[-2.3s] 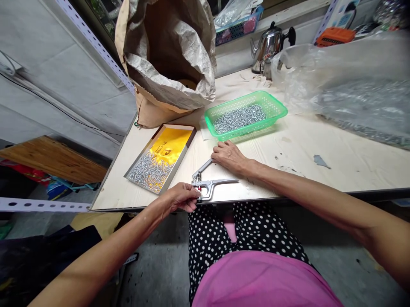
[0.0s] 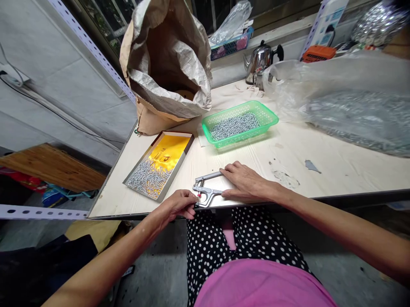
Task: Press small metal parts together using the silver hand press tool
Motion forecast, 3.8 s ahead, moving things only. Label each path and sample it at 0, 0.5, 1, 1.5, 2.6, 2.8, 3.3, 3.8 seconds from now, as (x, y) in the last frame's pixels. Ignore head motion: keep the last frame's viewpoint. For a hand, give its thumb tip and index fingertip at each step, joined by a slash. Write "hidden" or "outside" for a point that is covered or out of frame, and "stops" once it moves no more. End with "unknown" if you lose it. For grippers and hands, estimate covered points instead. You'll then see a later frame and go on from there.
silver hand press tool: (208, 189) (211, 186) (212, 181) (199, 180) (200, 184) (203, 187) (205, 185) (204, 184)
left hand: (204, 198)/(196, 200) (213, 194)/(213, 168) (214, 181)/(210, 177) (223, 189)/(220, 174) (227, 198)/(224, 182) (165, 170)/(171, 164) (161, 169)/(162, 171) (161, 166)/(165, 169)
right hand: (223, 195)/(221, 175) (219, 188)/(212, 174) (219, 178)/(219, 175) (218, 169)/(219, 168) (199, 121)/(198, 124) (224, 126)/(224, 126) (217, 187)/(213, 186) (216, 185)/(215, 186)

